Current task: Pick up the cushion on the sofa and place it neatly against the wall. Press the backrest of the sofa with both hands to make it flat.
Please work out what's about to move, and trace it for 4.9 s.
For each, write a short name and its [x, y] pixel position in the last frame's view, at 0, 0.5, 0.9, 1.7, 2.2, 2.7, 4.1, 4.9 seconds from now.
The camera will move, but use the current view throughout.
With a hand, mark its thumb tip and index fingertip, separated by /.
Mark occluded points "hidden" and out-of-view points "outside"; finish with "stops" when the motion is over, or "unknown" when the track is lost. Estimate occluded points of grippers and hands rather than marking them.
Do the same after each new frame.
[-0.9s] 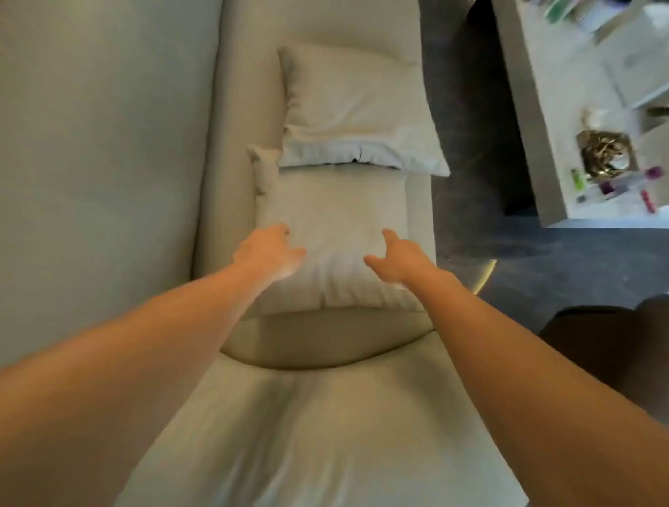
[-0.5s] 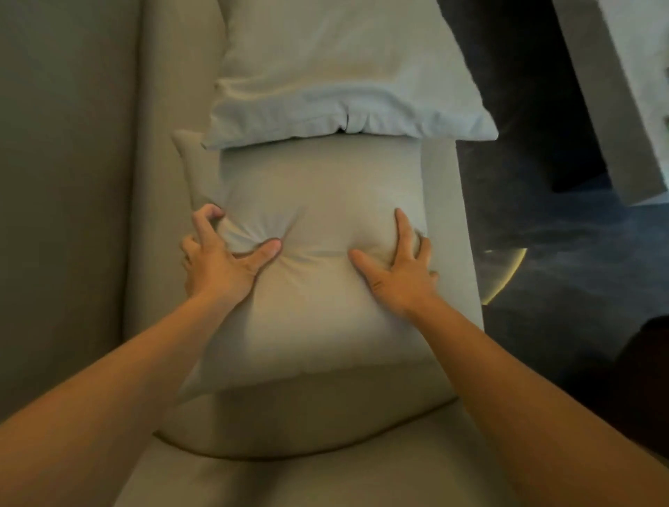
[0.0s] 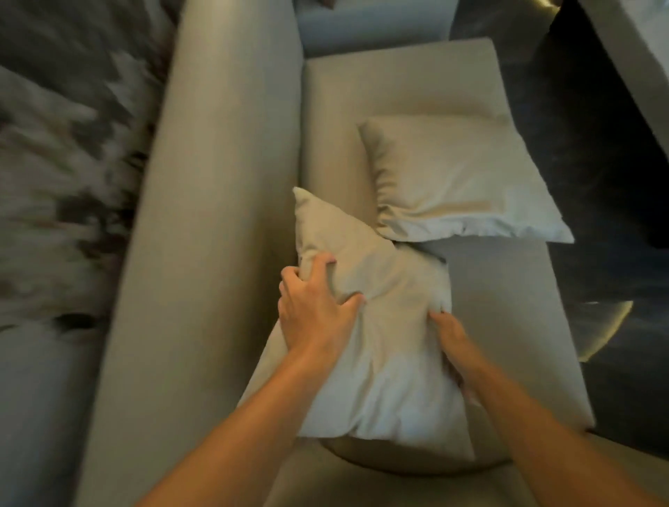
light grey cushion: [366, 335] [298, 299] [294, 259] stops
light grey cushion: [457, 180] [457, 180] [457, 180] [419, 141] [306, 92] [323, 80] stops
cream sofa section with tan back: [387, 282] [387, 282] [387, 282] [387, 282] [387, 282] [387, 282] outside outside
left hand: [364, 293]/[335, 258] [314, 302]/[304, 253] [437, 181]/[410, 163] [437, 91]/[424, 53] [308, 130]/[313, 100] [351, 174]/[345, 158] outside outside
right hand: [427, 309]/[433, 309] [345, 280]/[354, 270] [473, 150]/[492, 133] [463, 127]/[466, 119] [311, 139]/[313, 106] [386, 195]/[386, 179] outside outside

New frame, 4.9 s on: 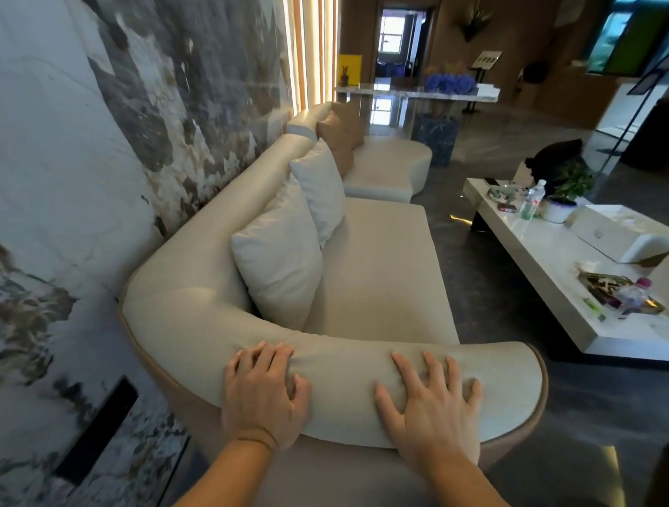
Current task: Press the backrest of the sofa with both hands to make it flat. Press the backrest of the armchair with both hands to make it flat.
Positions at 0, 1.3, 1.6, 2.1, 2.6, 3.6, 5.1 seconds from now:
cream sofa section with tan back: [329, 308] [347, 260] [342, 263] [342, 254] outside stops
left hand: [297, 377]/[291, 358] [328, 293]/[317, 289] [327, 296]/[316, 292] [329, 295]/[318, 291] [423, 339]/[399, 356] unknown
right hand: [380, 381]/[396, 345] [387, 295]/[396, 278] [386, 299]/[397, 284] [388, 298]/[398, 285] outside unknown

